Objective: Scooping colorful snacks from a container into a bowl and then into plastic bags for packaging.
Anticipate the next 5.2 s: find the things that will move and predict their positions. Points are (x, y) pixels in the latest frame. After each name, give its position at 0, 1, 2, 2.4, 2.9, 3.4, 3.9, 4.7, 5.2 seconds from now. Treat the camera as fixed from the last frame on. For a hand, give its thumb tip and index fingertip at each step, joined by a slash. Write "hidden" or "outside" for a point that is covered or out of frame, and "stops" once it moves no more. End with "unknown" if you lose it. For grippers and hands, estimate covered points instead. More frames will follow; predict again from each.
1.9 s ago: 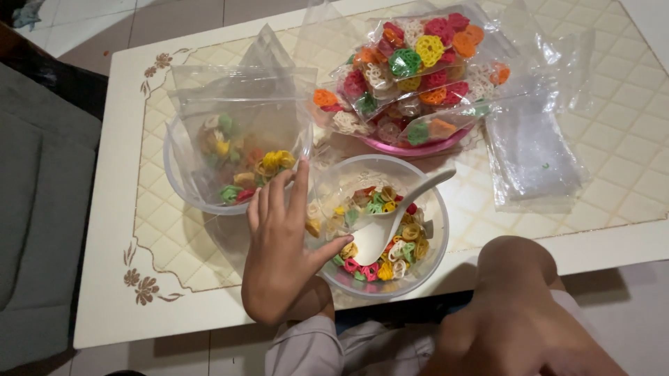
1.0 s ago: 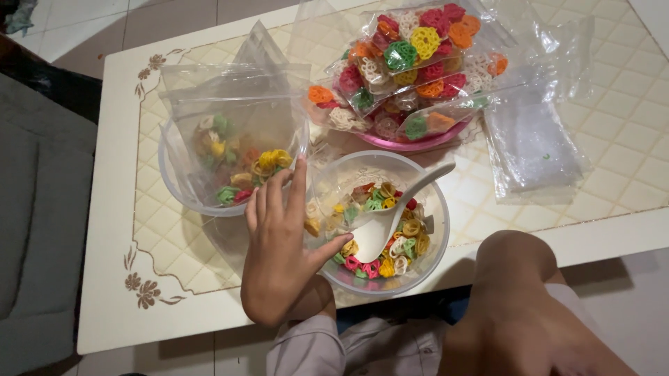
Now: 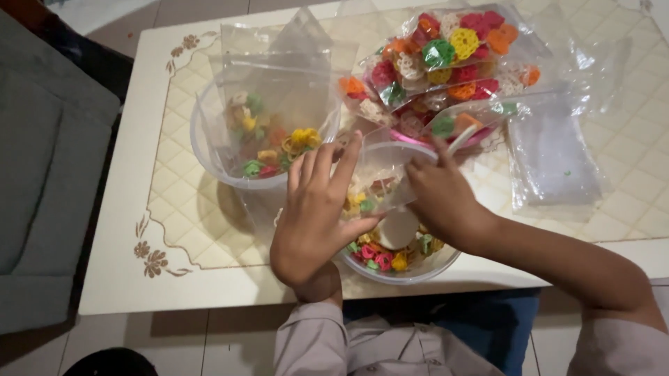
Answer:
white plastic spoon: (406, 217) (394, 213) (413, 143) (422, 184) (397, 209) (426, 200) (459, 162) (413, 202) (394, 216)
clear zip bag with colorful snacks: (353, 190) (346, 194) (344, 189) (335, 190) (338, 194) (340, 192) (347, 196) stops
left hand: (383, 220)/(360, 134) (374, 220)/(345, 138) (383, 207)/(335, 120) (379, 200)/(321, 119) (379, 202)/(328, 123) (378, 205)/(329, 123) (371, 207)/(338, 134) (376, 205)/(334, 129) (376, 207)/(334, 130)
right hand: (410, 206)/(415, 194) (410, 192)/(404, 194) (441, 132)/(457, 130) (467, 182)/(440, 174) (411, 200)/(413, 191) (439, 175)/(450, 179) (489, 143)/(488, 138) (454, 189)/(433, 177) (408, 203)/(418, 203)

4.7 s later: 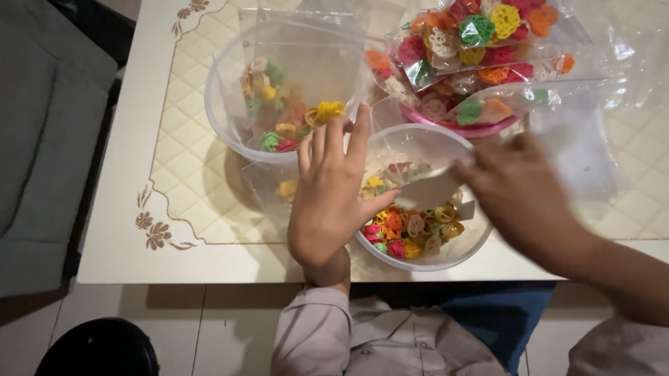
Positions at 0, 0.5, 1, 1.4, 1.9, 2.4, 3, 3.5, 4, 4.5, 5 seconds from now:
white plastic spoon: (437, 188) (413, 202) (435, 184) (476, 165) (511, 130) (476, 140) (414, 204) (469, 152) (505, 114) (449, 168) (405, 208)
right hand: (480, 177)/(459, 163) (428, 189)/(438, 190) (463, 171)/(465, 177) (517, 148)/(511, 151) (542, 124)/(528, 132) (514, 137)/(500, 127) (441, 184)/(436, 188) (512, 143)/(496, 140) (541, 108)/(529, 118) (488, 157)/(475, 150) (421, 187)/(444, 192)

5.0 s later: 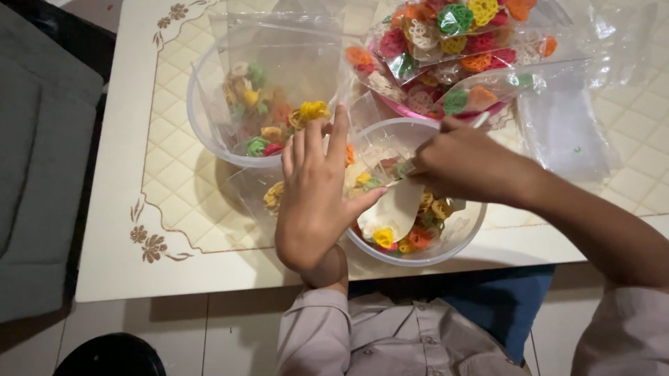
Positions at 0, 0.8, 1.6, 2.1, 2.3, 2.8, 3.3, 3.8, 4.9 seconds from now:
white plastic spoon: (397, 204) (463, 117) (394, 200) (432, 172) (475, 125) (466, 96) (402, 205) (434, 175) (455, 136)
right hand: (411, 181)/(434, 184) (506, 93)/(493, 97) (415, 175)/(422, 184) (469, 154)/(454, 154) (511, 110)/(494, 117) (498, 95)/(504, 90) (424, 185)/(423, 190) (475, 161)/(469, 159) (502, 134)/(499, 132)

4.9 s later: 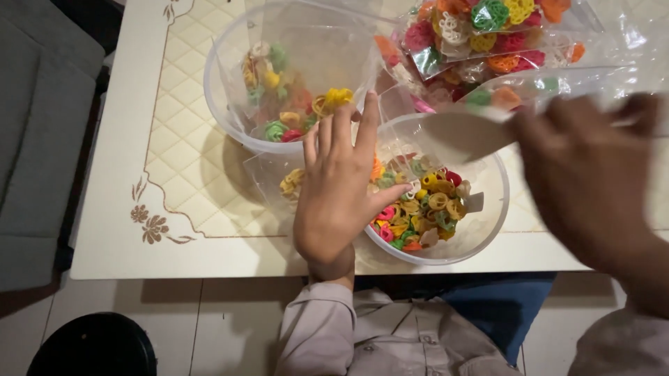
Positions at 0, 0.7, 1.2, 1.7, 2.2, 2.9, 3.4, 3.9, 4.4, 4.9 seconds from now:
white plastic spoon: (483, 136) (429, 193) (461, 172) (492, 171) (577, 95) (477, 119) stops
clear zip bag with colorful snacks: (377, 165) (378, 166) (379, 166) (379, 165) (395, 144) (434, 110) (442, 109) (435, 112) (435, 113) (435, 122)
left hand: (411, 187)/(372, 93) (410, 185)/(372, 95) (409, 184)/(372, 95) (408, 184)/(374, 96) (441, 181)/(391, 66) (404, 148)/(358, 56) (434, 177)/(441, 122) (438, 136)/(429, 141) (445, 152)/(416, 171) (438, 167)/(387, 185)
right hand: (531, 137)/(527, 135) (455, 179)/(449, 169) (495, 163)/(486, 155) (516, 162)/(519, 156) (599, 102)/(603, 98) (450, 153)/(434, 136) (450, 155)/(458, 168) (451, 165)/(461, 184) (443, 168)/(453, 184) (443, 147)/(433, 144)

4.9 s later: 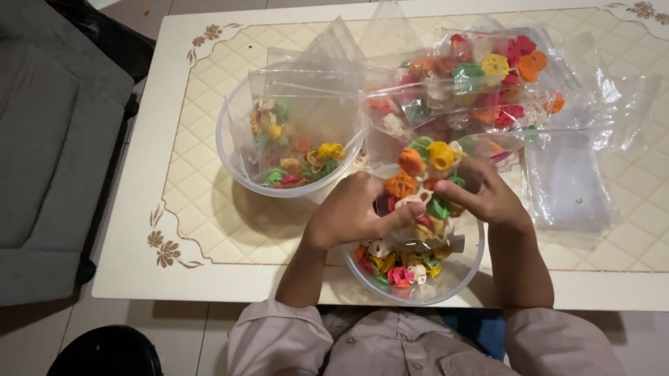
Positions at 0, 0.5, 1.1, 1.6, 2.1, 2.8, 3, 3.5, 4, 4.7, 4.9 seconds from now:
clear zip bag with colorful snacks: (423, 162) (426, 162) (415, 188) (418, 176) (431, 157) (420, 157) (424, 156) (422, 167) (423, 165) (412, 181) (408, 188)
left hand: (421, 206)/(378, 218) (421, 211)/(393, 220) (414, 230)/(385, 240) (420, 200)/(413, 203) (428, 212)/(407, 218) (423, 205)/(413, 209) (421, 196)/(414, 203) (414, 228)/(414, 216) (417, 213)/(424, 197) (390, 212)/(391, 202) (377, 218)/(388, 201)
right hand: (432, 182)/(424, 178) (424, 207)/(420, 183) (429, 210)/(418, 213) (433, 191)/(439, 210) (460, 165)/(445, 189) (424, 211)/(414, 163) (430, 201)/(414, 154) (428, 228)/(418, 217) (429, 212)/(434, 218) (493, 149)/(458, 165) (505, 144)/(484, 171)

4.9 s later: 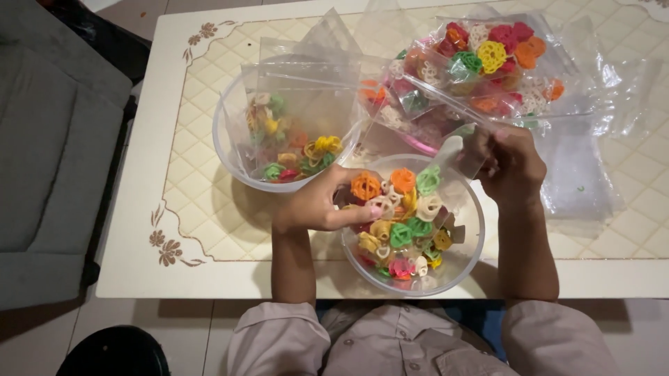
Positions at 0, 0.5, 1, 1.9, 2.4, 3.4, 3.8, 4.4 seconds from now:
clear zip bag with colorful snacks: (408, 183) (404, 192) (403, 196) (395, 207) (386, 220) (388, 225) stops
left hand: (376, 214)/(387, 197) (373, 216)/(388, 198) (372, 222)/(387, 203) (348, 220)/(359, 199) (346, 232)/(347, 227) (352, 235)/(343, 234) (349, 245)/(339, 240) (351, 242)/(340, 239)
right hand: (505, 136)/(485, 164) (486, 137)/(479, 170) (482, 136)/(484, 164) (473, 170)/(457, 177) (467, 180)/(454, 194) (446, 188)/(453, 196) (451, 192)/(454, 200) (455, 174)/(441, 183)

